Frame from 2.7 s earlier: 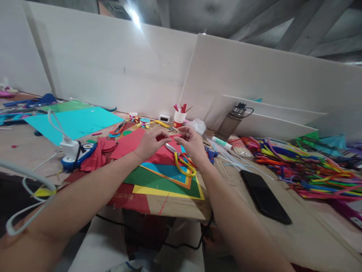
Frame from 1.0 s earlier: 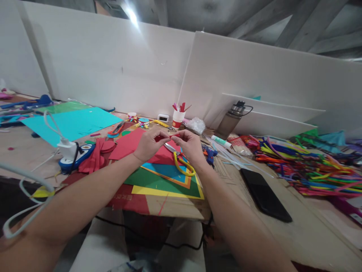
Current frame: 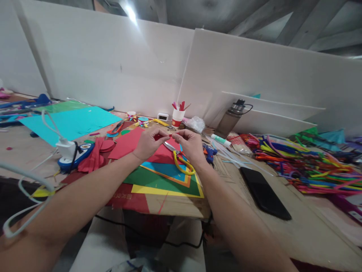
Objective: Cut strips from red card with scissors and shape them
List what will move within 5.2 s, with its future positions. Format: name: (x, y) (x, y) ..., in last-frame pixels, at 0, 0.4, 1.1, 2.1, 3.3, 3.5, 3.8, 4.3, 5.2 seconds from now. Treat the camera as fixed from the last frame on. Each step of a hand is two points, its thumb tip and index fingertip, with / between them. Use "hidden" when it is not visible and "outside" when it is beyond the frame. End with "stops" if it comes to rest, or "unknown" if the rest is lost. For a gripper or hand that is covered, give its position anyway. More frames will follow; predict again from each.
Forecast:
left hand: (170, 136)/(168, 138) (171, 137)/(168, 137) (172, 139)/(172, 138) (171, 137)/(172, 136) (172, 135)/(173, 135) (171, 135)/(172, 135) (172, 135)/(173, 134) (171, 133)/(171, 134) (173, 136)/(172, 131)
right hand: (173, 134)/(172, 135) (173, 134)/(173, 136) (173, 134)/(172, 136) (173, 135)/(172, 136) (174, 133)/(173, 134) (174, 134)/(173, 134) (174, 134)/(173, 134) (176, 133)/(172, 132) (181, 131)/(178, 131)

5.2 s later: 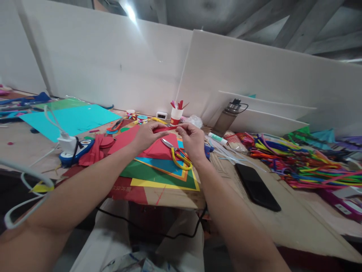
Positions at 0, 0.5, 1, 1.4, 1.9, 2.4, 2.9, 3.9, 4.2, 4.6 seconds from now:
left hand: (171, 133)/(170, 128) (170, 134)/(168, 130) (169, 133)/(167, 137) (167, 131)/(165, 135) (167, 133)/(166, 128) (167, 132)/(165, 132) stops

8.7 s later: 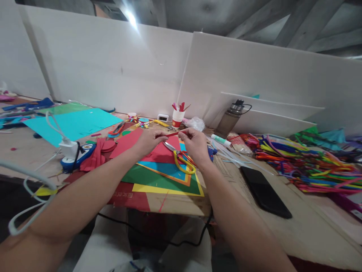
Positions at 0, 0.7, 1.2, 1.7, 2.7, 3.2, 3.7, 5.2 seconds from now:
left hand: (167, 137)/(169, 139) (169, 139)/(168, 143) (169, 138)/(167, 143) (170, 140)/(168, 145) (171, 143)/(168, 145) (171, 140)/(167, 141) (169, 138)/(166, 138) (166, 133)/(161, 134)
right hand: (180, 132)/(178, 134) (171, 137)/(170, 139) (177, 134)/(176, 136) (170, 138)/(169, 141) (171, 138)/(170, 143) (176, 132)/(174, 135) (176, 131)/(176, 135) (179, 131)/(179, 134)

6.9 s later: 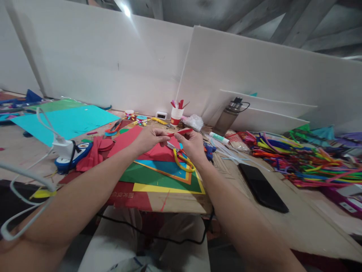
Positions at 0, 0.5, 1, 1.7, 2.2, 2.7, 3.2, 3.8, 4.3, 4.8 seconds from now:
narrow red card strip: (174, 134) (174, 135) (176, 132) (178, 132) (179, 132) (179, 132) (177, 136) (182, 131) (190, 128) (190, 128)
left hand: (172, 138)/(168, 144) (170, 138)/(167, 145) (170, 139)/(167, 138) (169, 137)/(168, 138) (170, 137)/(171, 138) (171, 135)/(167, 141) (170, 141)/(171, 145) (171, 141)/(170, 144) (172, 137)/(167, 133) (171, 132)/(166, 132)

